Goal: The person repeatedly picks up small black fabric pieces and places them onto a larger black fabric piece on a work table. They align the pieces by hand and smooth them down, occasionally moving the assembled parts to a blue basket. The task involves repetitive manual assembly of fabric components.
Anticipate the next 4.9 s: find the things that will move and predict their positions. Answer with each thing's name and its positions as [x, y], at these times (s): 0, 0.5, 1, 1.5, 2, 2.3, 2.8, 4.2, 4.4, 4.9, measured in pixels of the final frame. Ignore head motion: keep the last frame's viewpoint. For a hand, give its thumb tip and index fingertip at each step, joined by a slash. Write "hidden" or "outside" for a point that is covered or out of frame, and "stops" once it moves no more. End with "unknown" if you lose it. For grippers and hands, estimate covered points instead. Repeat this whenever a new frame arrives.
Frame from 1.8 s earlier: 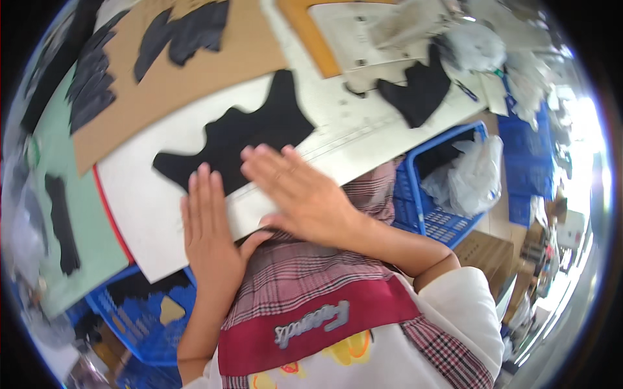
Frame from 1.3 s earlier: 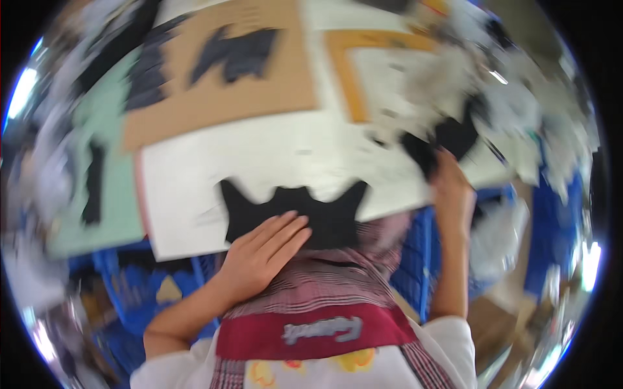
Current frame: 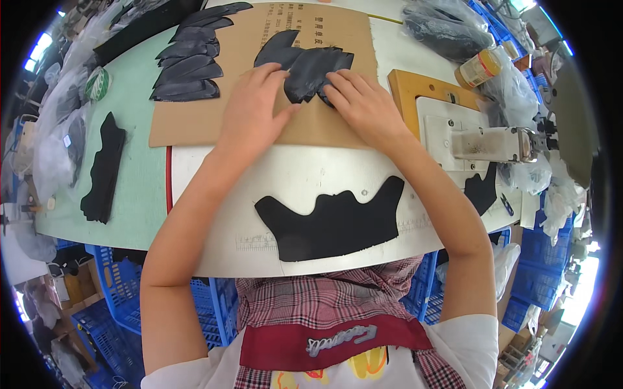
large black winged fabric piece: [333, 227] [333, 227] [333, 227] [333, 227] [333, 227] [333, 227] [333, 227] [333, 211] stops
small black curved fabric piece: [333, 72] [330, 88] [384, 58] [435, 97] [408, 171] [397, 185] [344, 245] [335, 235] stops
left hand: [294, 104]/[285, 73] [308, 106]/[306, 89] [280, 68]/[275, 71] [308, 107]/[310, 86] [286, 117]/[292, 103] [312, 144]/[317, 132] [299, 249]/[293, 249] [300, 239]/[290, 244] [299, 240]/[290, 245] [302, 239]/[294, 231]
right hand: [345, 103]/[335, 88] [327, 103]/[331, 97] [399, 55]/[397, 55] [443, 93]/[449, 77] [430, 165]/[438, 151] [422, 176]/[431, 159] [389, 228]/[392, 220] unknown

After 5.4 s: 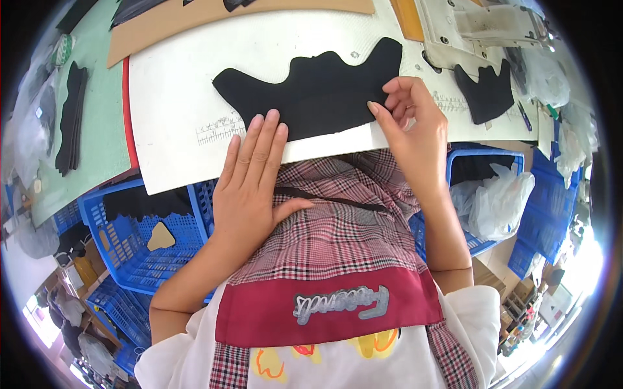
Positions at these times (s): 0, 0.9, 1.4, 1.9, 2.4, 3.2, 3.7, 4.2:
large black winged fabric piece: [316, 92] [295, 99] [73, 104] [70, 115] stops
large black winged fabric piece: [487, 93] [492, 95] [341, 91] [340, 97] stops
left hand: [318, 206]/[283, 124] [239, 138]/[254, 97] [81, 105]/[74, 87] [193, 37]/[196, 24] [213, 41]/[219, 23] [261, 38]/[263, 8] [260, 44]/[261, 22] [244, 23]/[243, 9]
right hand: [372, 111]/[386, 90] [485, 131]/[485, 102] [326, 121]/[321, 76] [264, 26]/[260, 18] [254, 8]/[257, 2] outside/[255, 3] outside unknown

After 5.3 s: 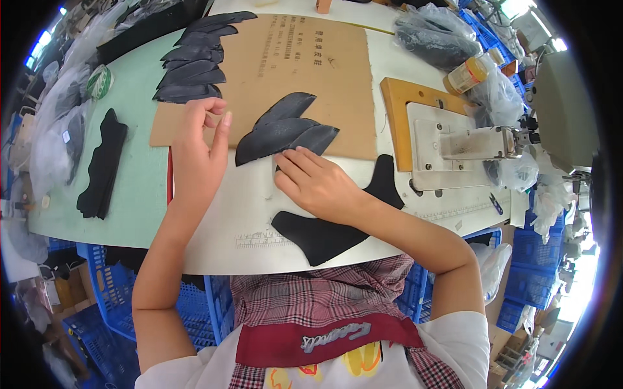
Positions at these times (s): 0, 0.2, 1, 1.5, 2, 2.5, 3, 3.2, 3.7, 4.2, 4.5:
large black winged fabric piece: [336, 231] [336, 231] [336, 231] [336, 231] [336, 231] [327, 204] [327, 196] [327, 196] [322, 197] stops
small black curved fabric piece: [311, 142] [312, 141] [428, 146] [410, 199] [402, 251] [371, 232] [352, 224] [346, 226] [326, 218] stops
stuck-together small black fabric pieces: [275, 128] [282, 122] [286, 111] [281, 118] stops
left hand: [229, 119]/[225, 109] [254, 140]/[252, 121] [264, 138]/[264, 126] [334, 200]/[331, 146] [354, 258]/[348, 207] [332, 258]/[332, 190] [303, 232]/[308, 230] [296, 233]/[292, 224] [284, 221]/[276, 222] stops
right hand: [293, 184]/[290, 174] [291, 181]/[288, 171] [438, 146]/[439, 144] [417, 209]/[430, 190] [403, 255]/[404, 226] [374, 236]/[374, 218] [399, 223]/[404, 212] [392, 223]/[395, 215] [362, 211]/[367, 202] stops

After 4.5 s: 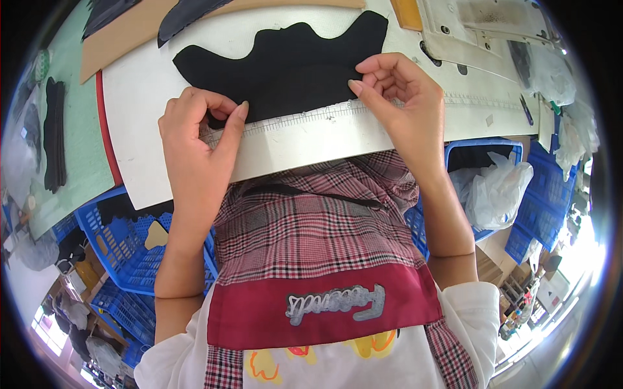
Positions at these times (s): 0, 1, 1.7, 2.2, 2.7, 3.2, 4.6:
large black winged fabric piece: [290, 68] [272, 71] [52, 130] hidden hidden hidden [51, 136]
stack of large black fabric pieces: hidden hidden hidden [474, 152] [466, 148] [469, 149] [536, 111]
left hand: [242, 111]/[231, 115] [308, 173]/[270, 86] [35, 149]/[27, 128] [89, 81]/[70, 65] [292, 108]/[277, 58] [302, 117]/[284, 63] [464, 176]/[531, 153]
right hand: [355, 85]/[358, 71] [328, 134]/[334, 80] [483, 139]/[482, 125] [441, 183]/[432, 186] [477, 152]/[469, 154] [482, 154]/[470, 150] [528, 126]/[502, 97]

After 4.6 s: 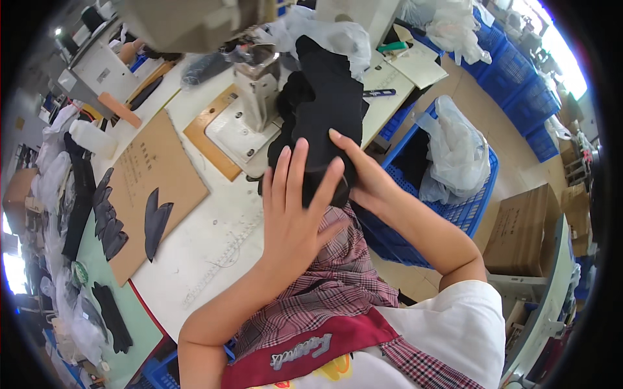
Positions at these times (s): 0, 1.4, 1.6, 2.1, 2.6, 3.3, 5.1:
large black winged fabric piece: [329, 107] [354, 63] [348, 148] [202, 272] [206, 266] [206, 266] [206, 250]
stack of large black fabric pieces: [316, 122] [301, 126] stops
small black curved fabric piece: [160, 228] [160, 228] [160, 228] [160, 228] [156, 239] [162, 176] [219, 194]
stuck-together small black fabric pieces: [154, 219] [154, 219] [154, 219] [154, 219] [154, 219] [152, 181] [147, 231]
left hand: [338, 218]/[329, 159] [278, 214]/[230, 165] [249, 244]/[222, 185] [196, 283]/[174, 278] [162, 269]/[163, 266] [153, 231]/[155, 234] [226, 281]/[200, 259]
right hand: [338, 130]/[318, 135] [389, 36]/[392, 29] [366, 104]/[369, 63] [187, 244]/[168, 236] [153, 231]/[159, 230] [156, 153]/[160, 153] [214, 188]/[210, 163]

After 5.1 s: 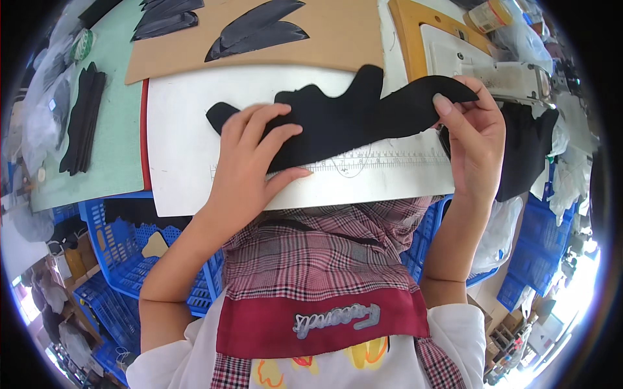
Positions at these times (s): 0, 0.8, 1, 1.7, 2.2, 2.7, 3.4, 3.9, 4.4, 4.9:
large black winged fabric piece: [310, 124] [305, 123] [305, 123] [303, 122] [301, 121] [302, 121] [301, 122] [298, 115] [347, 179] [81, 120]
small black curved fabric piece: [419, 105] [315, 144] [321, 136] [311, 141] [310, 141] [309, 142] [306, 142] [299, 146] hidden hidden
left hand: [298, 176]/[295, 130] [258, 159]/[253, 160] [259, 164]/[250, 162] [264, 160]/[258, 147] [263, 160]/[256, 141] [261, 159]/[255, 138] [267, 159]/[262, 123] [306, 225]/[270, 146] [306, 208]/[325, 181] [60, 136]/[55, 119]
right hand: [435, 102]/[443, 74] [374, 136]/[374, 126] [377, 134]/[378, 118] [359, 133]/[362, 120] [357, 136]/[361, 122] [357, 136]/[360, 122] [356, 139]/[362, 127] [307, 192]/[314, 139] [487, 170]/[512, 153] [517, 184]/[528, 160]

